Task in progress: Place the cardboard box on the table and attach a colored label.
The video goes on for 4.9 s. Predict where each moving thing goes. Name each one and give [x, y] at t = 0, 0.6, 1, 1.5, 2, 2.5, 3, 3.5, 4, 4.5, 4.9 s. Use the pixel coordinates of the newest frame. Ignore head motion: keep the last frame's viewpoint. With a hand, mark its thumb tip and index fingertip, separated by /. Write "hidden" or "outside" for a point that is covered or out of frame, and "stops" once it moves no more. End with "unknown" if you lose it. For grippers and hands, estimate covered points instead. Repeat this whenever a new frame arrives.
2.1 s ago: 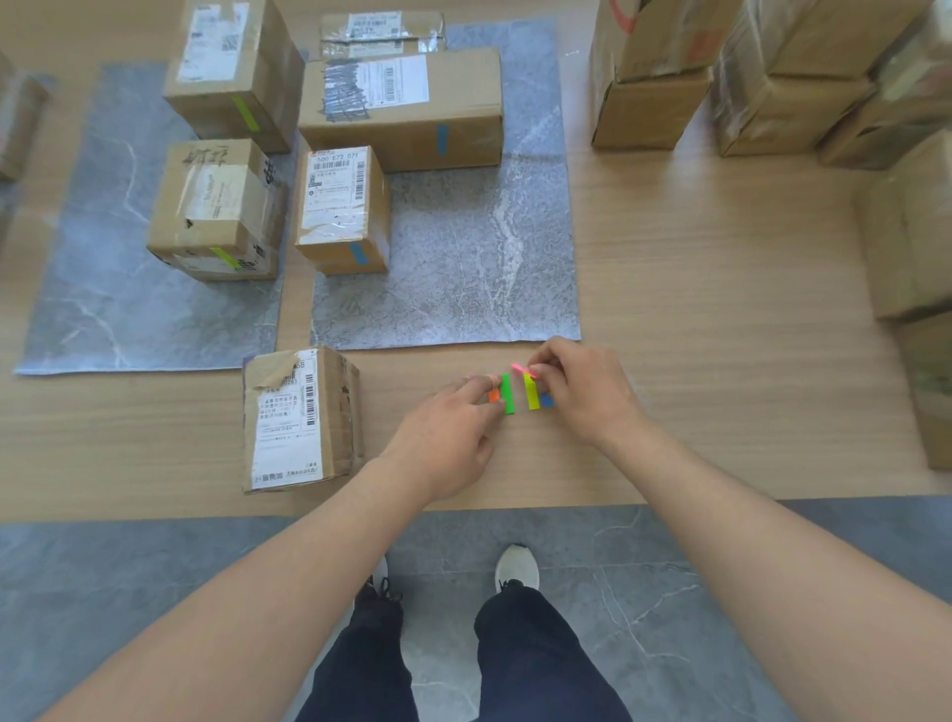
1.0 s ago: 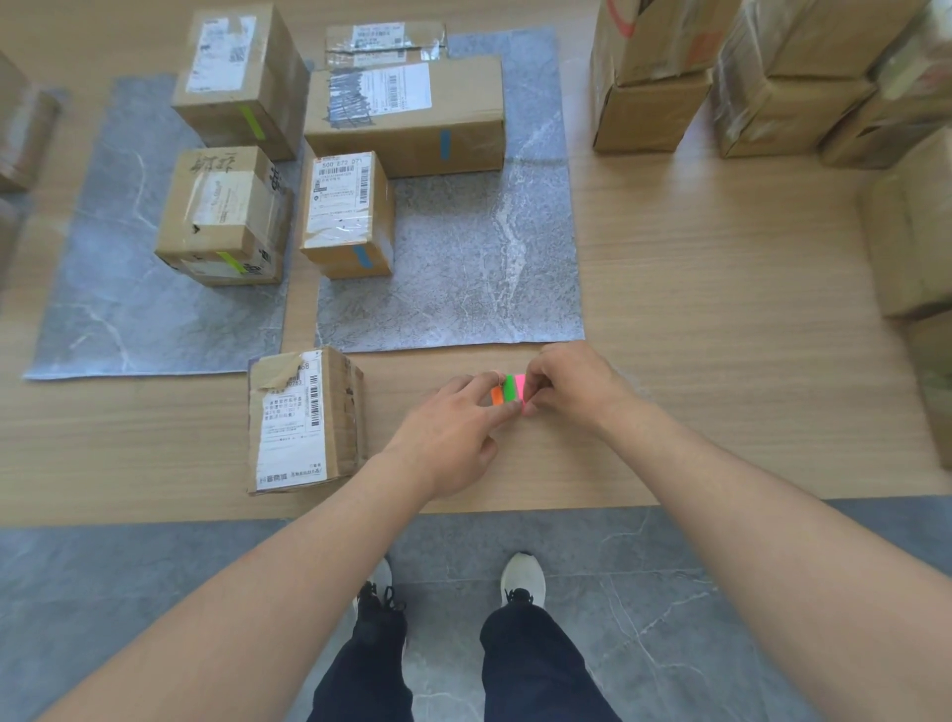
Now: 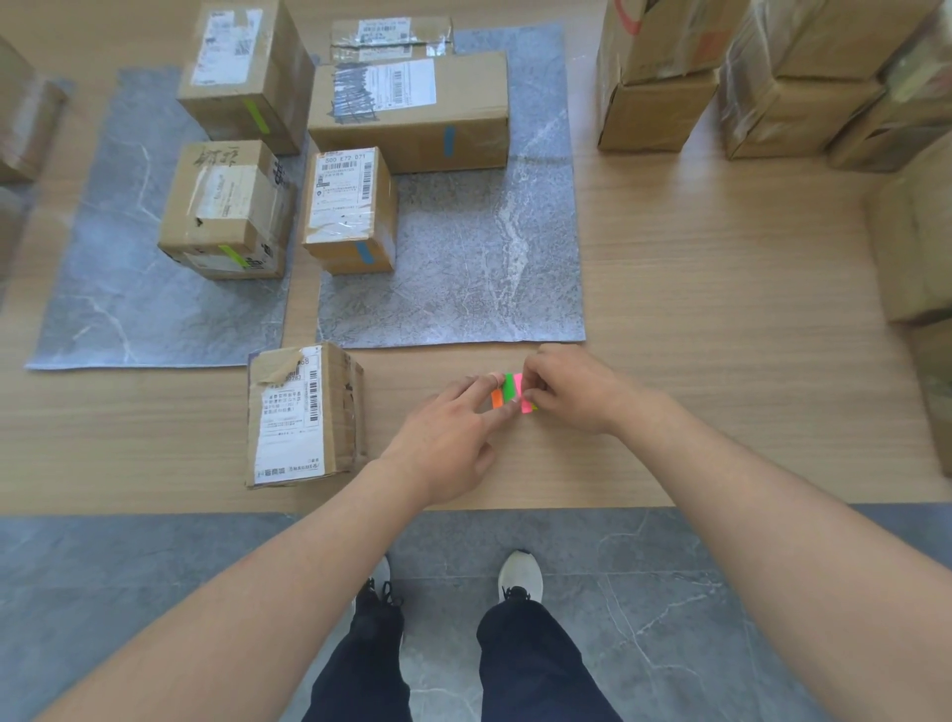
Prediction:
small cardboard box with torn white label: [300, 414] [300, 414] [300, 414] [300, 414] [300, 414] [300, 414] [300, 414] [300, 414] [267, 410] outside outside
pink sticky label: [521, 387] [521, 383] [535, 342] [462, 379] [307, 486] [314, 490] [323, 488] [301, 484] [276, 479] outside outside
left hand: [489, 437]/[521, 392] [491, 446]/[523, 400] [500, 444]/[524, 399] [457, 380]/[465, 399] [279, 504]/[283, 535] [288, 500]/[295, 530] [302, 490]/[293, 532] [201, 469]/[225, 477] [165, 426]/[205, 437] outside outside
right hand: [527, 392]/[530, 395] [533, 368]/[536, 374] [567, 333]/[562, 339] [477, 378]/[479, 383] [349, 468]/[326, 449] [319, 482]/[301, 446] [309, 479]/[320, 460] [309, 480]/[306, 458] [275, 392]/[254, 418] outside outside

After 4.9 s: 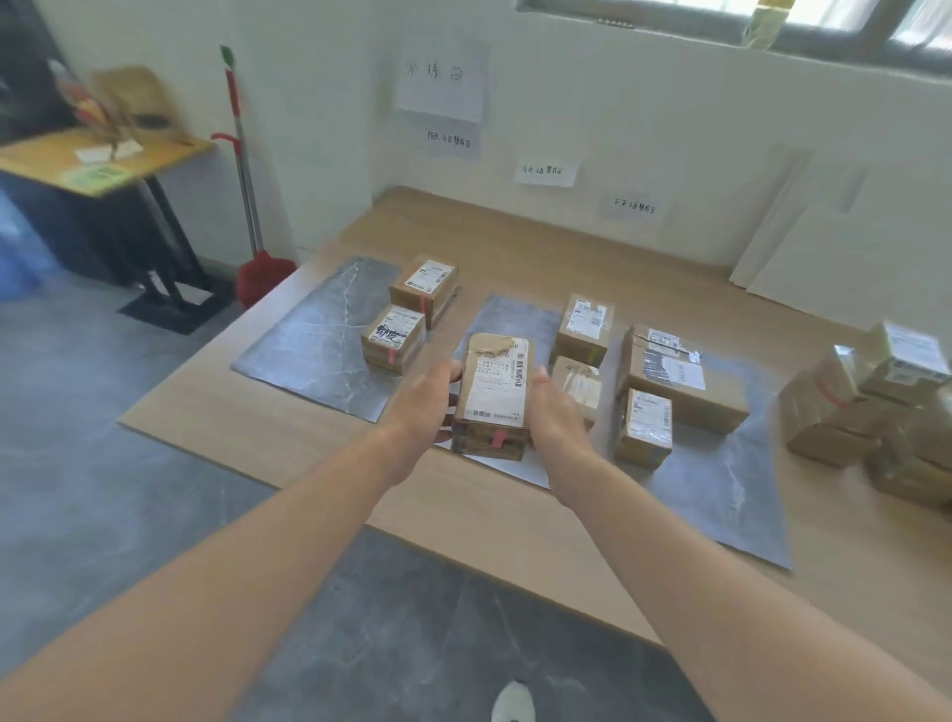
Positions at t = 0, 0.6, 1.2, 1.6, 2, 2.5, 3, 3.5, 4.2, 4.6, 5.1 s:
small cardboard box with torn white label: [492, 392] [401, 359] [324, 296] [334, 279] [359, 271] [380, 273] stops
pink sticky label: [498, 438] [406, 387] [315, 317] [321, 298] [348, 285] [358, 285] [367, 284] [367, 284] hidden hidden hidden
left hand: [457, 361]/[486, 384] [371, 332]/[391, 346] [283, 263]/[301, 277] [294, 250]/[311, 262] [326, 244]/[342, 255] [352, 248]/[366, 259] [349, 242]/[361, 256] [327, 201]/[344, 216] [286, 139]/[317, 162] [365, 181]/[394, 208] [602, 376]/[632, 415]
right hand: [549, 366]/[522, 376] [431, 333]/[408, 354] [347, 276]/[328, 285] [344, 268]/[335, 275] [359, 258]/[360, 262] [371, 256]/[398, 268] [380, 246]/[391, 258] [367, 216]/[361, 224] [324, 165]/[344, 182] [399, 218]/[420, 228] [664, 463]/[633, 461]

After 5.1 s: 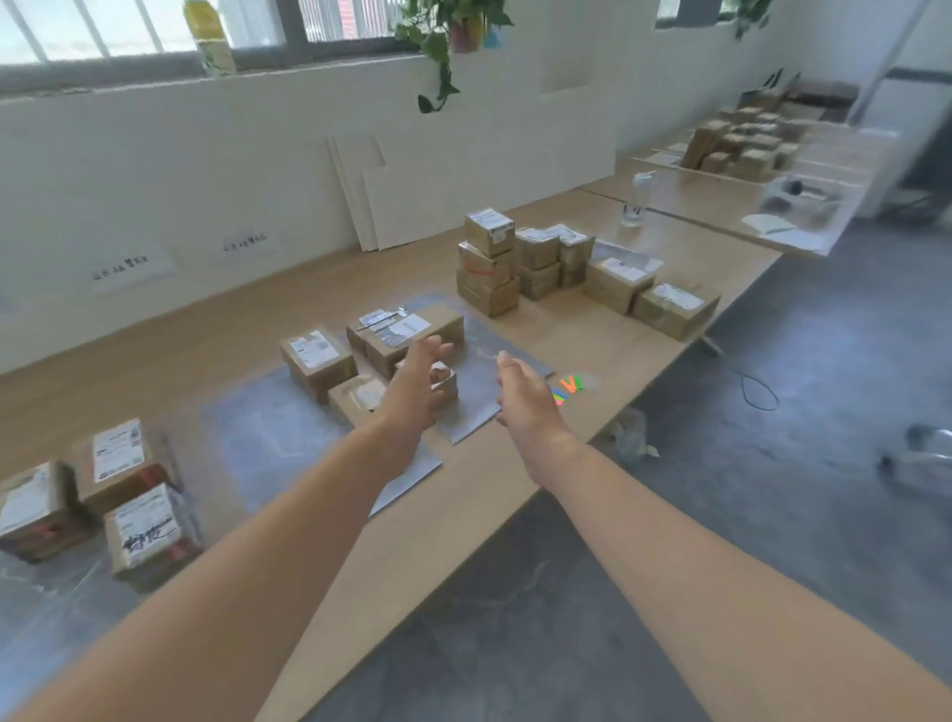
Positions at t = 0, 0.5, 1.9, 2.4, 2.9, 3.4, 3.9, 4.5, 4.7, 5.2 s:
flat cardboard box with twine: [675, 308] [675, 308] [675, 308] [675, 308] [674, 309] [675, 308] [656, 254] [594, 242] [555, 270] [486, 318]
left hand: [442, 340]/[467, 350] [611, 310]/[625, 320] [687, 252]/[683, 262] [662, 260]/[652, 283] [659, 276]/[667, 293] [660, 264]/[667, 282] [645, 214]/[654, 225] [580, 213]/[598, 215] [536, 240]/[554, 242] [463, 294]/[483, 293]
right hand: [502, 359]/[492, 373] [659, 330]/[641, 335] [730, 261]/[719, 264] [706, 255]/[695, 261] [698, 272]/[694, 286] [699, 265]/[703, 279] [683, 211]/[681, 228] [622, 204]/[618, 221] [583, 232]/[582, 247] [511, 271]/[514, 287]

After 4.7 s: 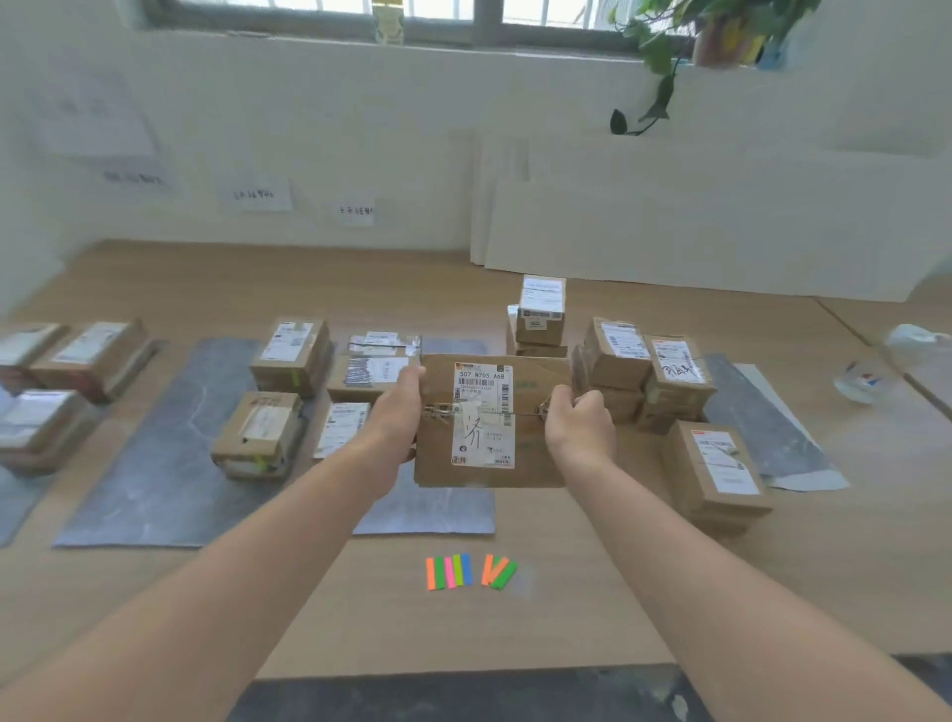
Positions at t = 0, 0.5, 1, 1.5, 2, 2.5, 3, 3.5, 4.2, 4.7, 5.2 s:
flat cardboard box with twine: [492, 420] [332, 430] [264, 478] [207, 556] [201, 587] stops
left hand: [416, 371]/[447, 389] [230, 394]/[265, 407] [142, 439]/[175, 453] [85, 512]/[108, 523] [112, 550]/[129, 561] [139, 517]/[163, 532] [314, 494]/[324, 495] [413, 532]/[421, 546] [419, 548]/[429, 559] [415, 581]/[436, 577] [425, 590]/[447, 578]
right hand: [568, 390]/[568, 409] [401, 388]/[403, 411] [332, 428]/[345, 448] [262, 519]/[273, 542] [244, 562]/[232, 587] [273, 555]/[299, 551] [402, 550]/[407, 547] [467, 591]/[458, 566] [448, 586]/[444, 569] [449, 572]/[448, 580] [455, 560]/[452, 561]

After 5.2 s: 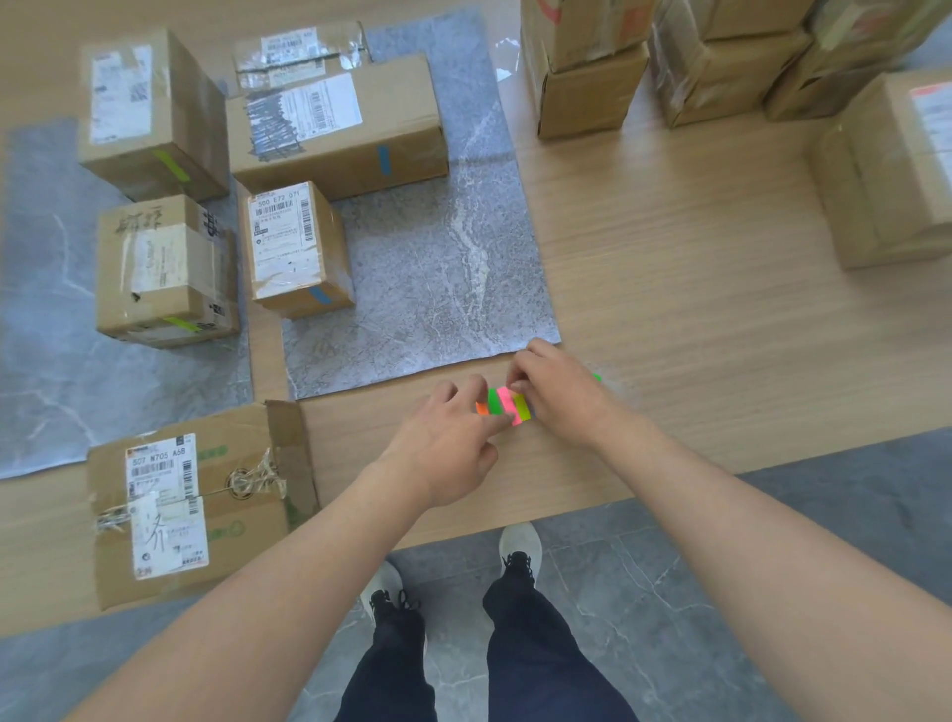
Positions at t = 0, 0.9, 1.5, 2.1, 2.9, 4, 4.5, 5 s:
flat cardboard box with twine: [196, 502] [196, 502] [196, 502] [196, 502] [196, 502] [82, 532] outside outside
pink sticky label: [506, 396] [437, 380] [289, 530] [272, 575] [274, 558] [185, 598] outside outside
left hand: [489, 441]/[515, 413] [447, 388]/[442, 395] [267, 539]/[269, 545] [249, 592]/[266, 585] [257, 581]/[262, 600] outside outside outside
right hand: [518, 386]/[514, 388] [460, 388]/[458, 385] [353, 509]/[332, 492] [274, 594]/[246, 560] [282, 575]/[280, 573] [136, 543]/[103, 576] outside outside

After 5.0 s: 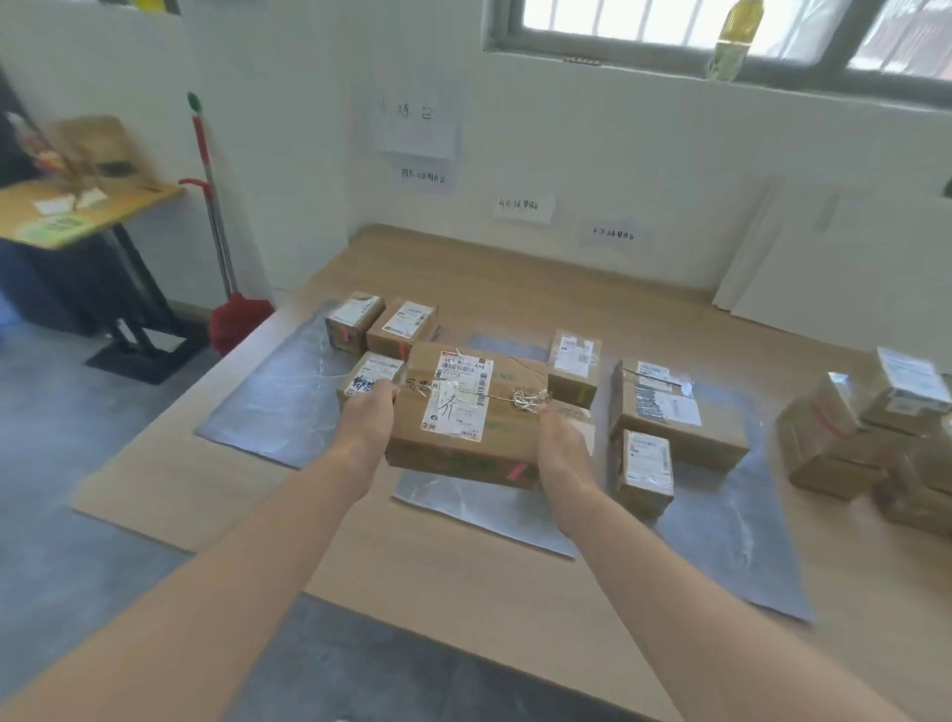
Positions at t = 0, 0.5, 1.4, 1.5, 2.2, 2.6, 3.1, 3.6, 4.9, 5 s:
flat cardboard box with twine: [470, 412] [364, 330] [266, 333] [273, 341] [274, 344] [270, 344] [270, 344] [270, 344] hidden hidden
pink sticky label: [516, 470] [403, 389] [296, 390] [302, 398] [300, 399] [300, 401] [300, 401] hidden hidden hidden
left hand: [385, 386]/[411, 401] [301, 309]/[319, 319] [216, 316]/[228, 325] [223, 326]/[236, 334] [238, 324]/[243, 332] [254, 290]/[251, 293] [331, 267]/[350, 281] [435, 305]/[457, 326] outside outside
right hand: [553, 407]/[526, 427] [423, 331]/[406, 345] [301, 337]/[295, 345] [304, 344]/[300, 351] [299, 328]/[327, 338] [314, 301]/[333, 305] [387, 304]/[368, 315] [475, 352]/[449, 350] outside outside

